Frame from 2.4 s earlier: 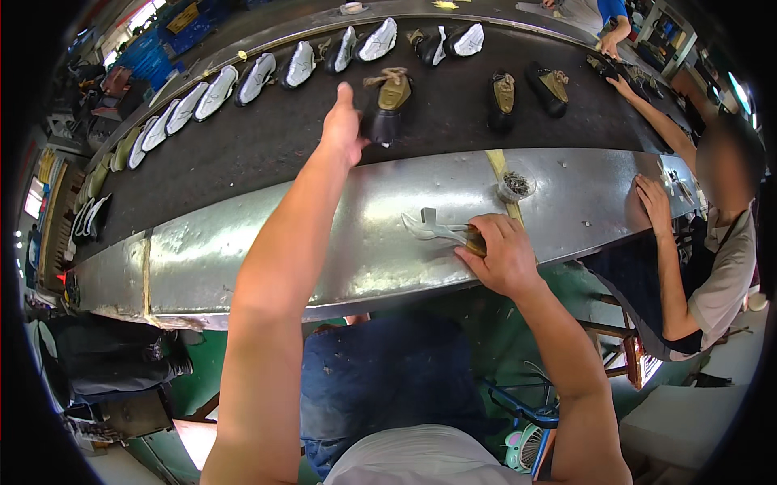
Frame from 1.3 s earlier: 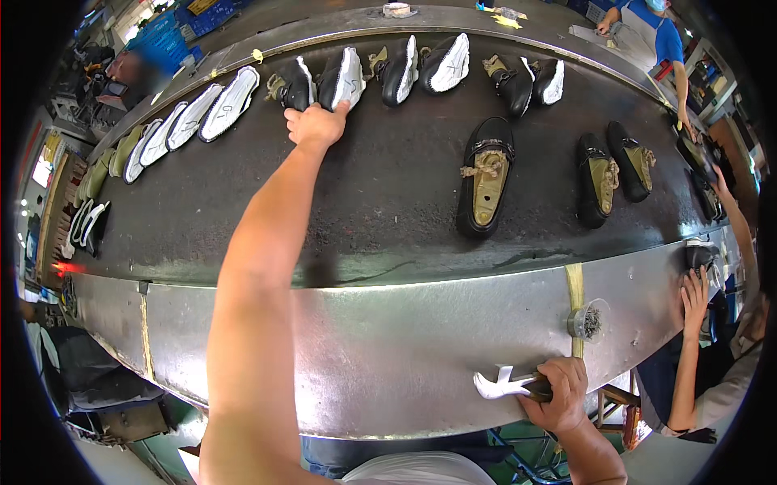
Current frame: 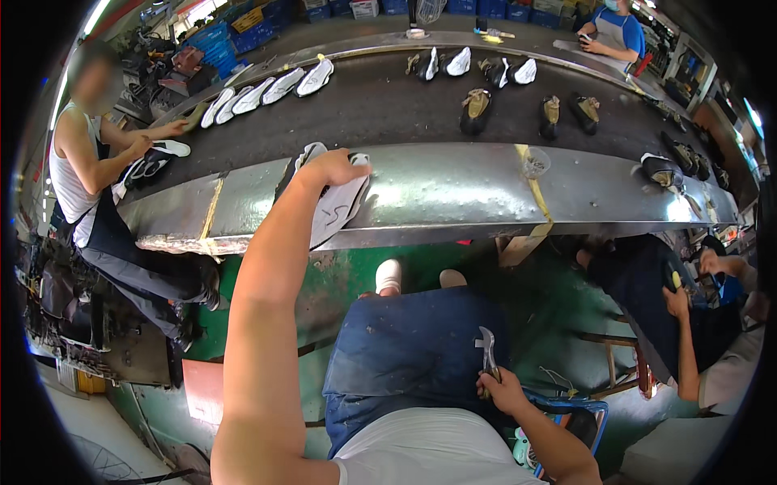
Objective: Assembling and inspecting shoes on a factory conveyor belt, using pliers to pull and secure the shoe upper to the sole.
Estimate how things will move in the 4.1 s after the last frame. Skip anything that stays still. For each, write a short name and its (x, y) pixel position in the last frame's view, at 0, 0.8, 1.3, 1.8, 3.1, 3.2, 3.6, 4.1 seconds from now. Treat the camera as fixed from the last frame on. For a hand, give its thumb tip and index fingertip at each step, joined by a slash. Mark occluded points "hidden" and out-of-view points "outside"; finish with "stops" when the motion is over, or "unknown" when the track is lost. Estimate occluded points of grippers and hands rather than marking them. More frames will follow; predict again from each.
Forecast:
metal lasting pliers: (488, 358) (457, 307) (452, 274) (458, 348) (462, 340) (466, 323) (468, 320) (483, 341)
black loafer with white underside: (340, 204) (429, 355) (431, 352) (432, 351) (428, 353) (430, 353) (433, 351) (442, 350)
black loafer with white underside: (297, 170) (303, 189) stops
left hand: (369, 170)/(345, 155) (417, 321)/(428, 302) (436, 330)/(433, 301) (427, 317)/(429, 298) (432, 318)/(433, 301) (436, 320)/(436, 300) (418, 332)/(436, 296) (431, 380)/(422, 339)
right hand: (481, 376)/(480, 377) (448, 348)/(451, 331) (451, 307)/(455, 298) (454, 367)/(448, 367) (463, 366)/(468, 368) (461, 347)/(468, 346) (449, 349)/(471, 335) (482, 366)/(484, 353)

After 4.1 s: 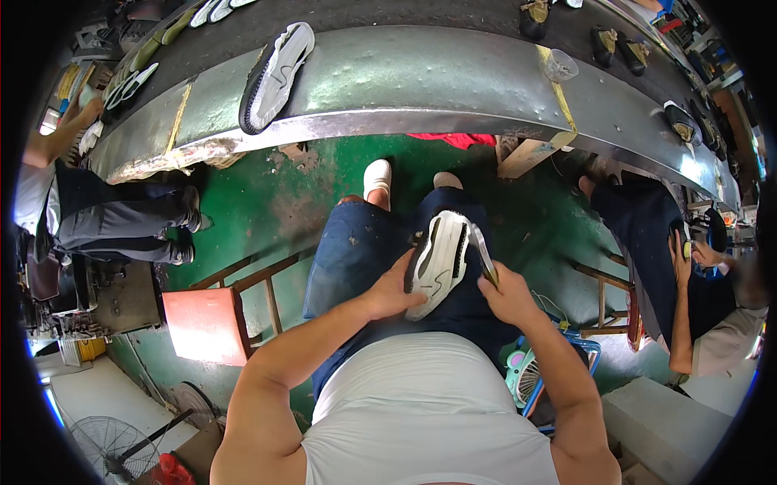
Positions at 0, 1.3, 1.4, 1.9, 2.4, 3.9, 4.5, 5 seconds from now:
metal lasting pliers: (483, 255) (451, 256) (456, 253) (444, 243) (473, 270) (432, 273) (456, 272) (442, 232)
black loafer with white underside: (438, 263) (429, 259) (424, 261) (418, 264) (423, 257) (420, 261) (426, 265) (426, 268)
left hand: (423, 298)/(413, 248) (416, 264)/(415, 238) (418, 269)/(421, 240) (410, 270)/(399, 240) (406, 299)/(402, 240) (407, 245)/(410, 232) (425, 246)/(417, 231) (435, 249)/(419, 236)
right hand: (481, 284)/(484, 269) (466, 273)/(472, 265) (469, 278)/(481, 279) (452, 257)/(466, 259) (469, 297)/(469, 288) (433, 297)/(437, 290) (463, 292)/(457, 298) (449, 251)/(463, 256)

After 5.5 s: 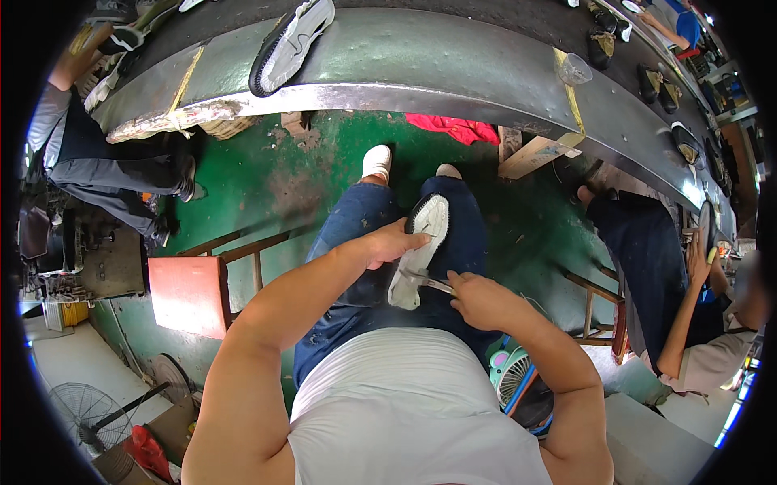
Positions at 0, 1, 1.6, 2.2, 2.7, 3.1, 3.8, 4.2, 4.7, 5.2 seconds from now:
metal lasting pliers: (430, 283) (436, 314) (447, 255) (463, 259) (466, 256) (465, 255) (436, 253) (432, 246) (425, 247) (432, 247)
black loafer with white underside: (418, 251) (426, 245) (416, 248) outside outside outside stops
black loafer with white underside: (291, 45) (291, 45) (291, 45) (291, 45) (289, 50) (287, 55) (396, 253) stops
left hand: (431, 238)/(424, 230) (420, 263)/(401, 226) (404, 275)/(397, 239) outside outside (308, 12)/(307, 23) (395, 210)/(399, 187) (400, 214)/(405, 192) (399, 214)/(404, 193) (405, 209)/(407, 190)
right hand: (454, 299)/(451, 275) (462, 322)/(466, 319) (451, 276)/(455, 287) (466, 271)/(457, 282) (468, 268)/(457, 280) (465, 269)/(454, 281) (435, 290)/(431, 279) (424, 272)/(422, 272) (420, 273)/(421, 265) (435, 280)/(441, 273)

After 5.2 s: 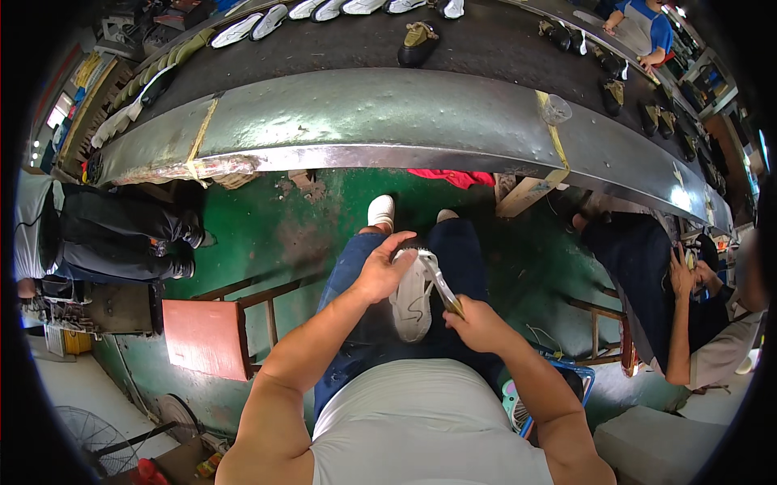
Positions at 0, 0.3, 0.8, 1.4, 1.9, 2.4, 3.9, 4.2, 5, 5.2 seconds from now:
metal lasting pliers: (442, 287) (439, 262) (457, 264) (474, 271) (454, 301) (429, 308) (456, 262) (441, 274) (485, 286) (477, 287)
black loafer with white underside: (412, 292) (416, 292) (427, 292) (438, 288) (443, 288) (428, 281) (432, 282) (429, 285) (436, 262) (431, 289)
left hand: (416, 255)/(416, 238) (417, 257)/(418, 234) (413, 275)/(419, 253) (425, 314)/(422, 282) (432, 317)/(416, 279) (396, 272)/(408, 275) (419, 291)/(409, 266) (418, 290)/(406, 269) (454, 228)/(442, 213) (432, 290)/(423, 251)
right hand: (446, 317)/(451, 310) (444, 288)/(451, 287) (441, 295)/(452, 288) (458, 300)/(461, 294) (476, 315)/(470, 286) (441, 331)/(449, 319) (463, 280)/(473, 283) (453, 291)/(465, 298) (477, 310)/(474, 301) (478, 315)/(477, 311)

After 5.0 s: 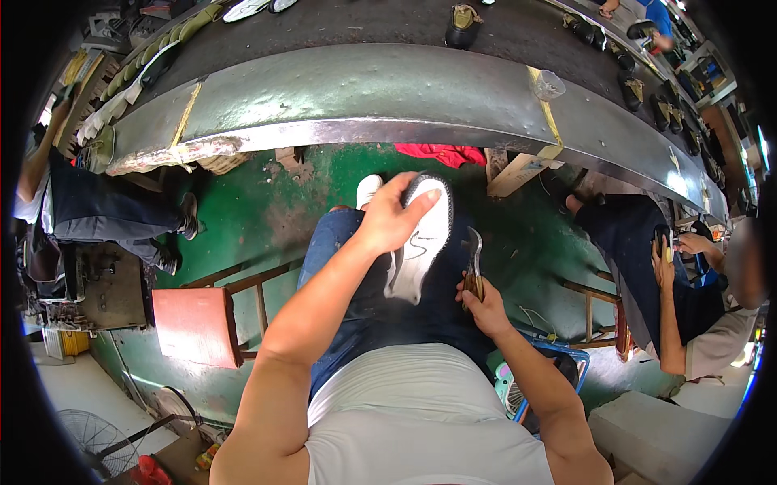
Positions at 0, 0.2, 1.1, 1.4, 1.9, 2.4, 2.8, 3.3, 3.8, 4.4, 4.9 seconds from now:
metal lasting pliers: (474, 264) (465, 266) (431, 266) (429, 274) (467, 260) (464, 264) (438, 298) (450, 326) (450, 257) (479, 274) (494, 216)
black loafer with white underside: (419, 238) (416, 268) (414, 268) (415, 266) (418, 269) (415, 270) (416, 270) (422, 268) (429, 269) (416, 160) (408, 123)
left hand: (439, 203)/(426, 188) (418, 269)/(409, 229) (399, 244)/(410, 243) (413, 242)/(412, 238) (428, 247)/(418, 242) (427, 254)/(405, 242) (424, 255)/(411, 245) (423, 272)/(406, 236) (421, 298)/(400, 252) (376, 165)/(419, 164) (379, 113)/(424, 115)
right hand: (466, 289)/(463, 280) (467, 295)/(466, 290) (441, 284)/(450, 286) (424, 294)/(429, 301) (472, 277)/(473, 291) (469, 284)/(475, 293) (459, 317)/(460, 302) (473, 336)/(477, 331) (461, 267)/(466, 274) (477, 285)/(477, 297) (497, 240)/(506, 230)

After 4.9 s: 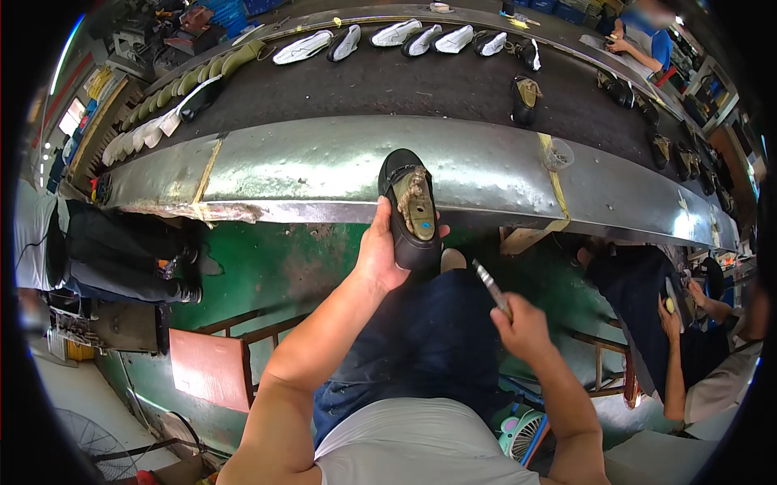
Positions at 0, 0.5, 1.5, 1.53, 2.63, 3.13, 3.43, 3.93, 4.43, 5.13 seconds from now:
metal lasting pliers: (492, 289) (478, 174) (514, 199) (515, 199) (522, 204) (516, 187) (500, 177) (498, 177) (428, 337) (425, 305)
black loafer with white underside: (409, 210) (425, 171) (481, 92) (481, 92) (490, 96) stops
black loafer with white underside: (396, 33) (396, 33) (396, 33) (396, 33) (391, 53) (324, 126) (328, 148) (366, 269) (396, 330) (400, 328)
black loafer with white underside: (344, 42) (344, 42) (344, 42) (344, 42) (366, 51) (299, 123) (290, 134) stops
left hand: (383, 197)/(425, 197) (419, 184)/(415, 177) (488, 99)/(472, 90) (489, 96)/(473, 89) (382, 70)/(361, 74) (316, 181)/(299, 140) (360, 133)/(343, 109) (380, 253)/(368, 211) (395, 309)/(394, 278) (402, 291)/(403, 270)
right hand: (493, 312)/(503, 302) (451, 214)/(474, 196) (525, 208)/(534, 190) (526, 209)/(535, 191) (528, 214)/(536, 195) (517, 197)/(528, 180) (506, 188)/(519, 173) (502, 199)/(515, 182) (423, 360)/(421, 356) (426, 320)/(434, 318)

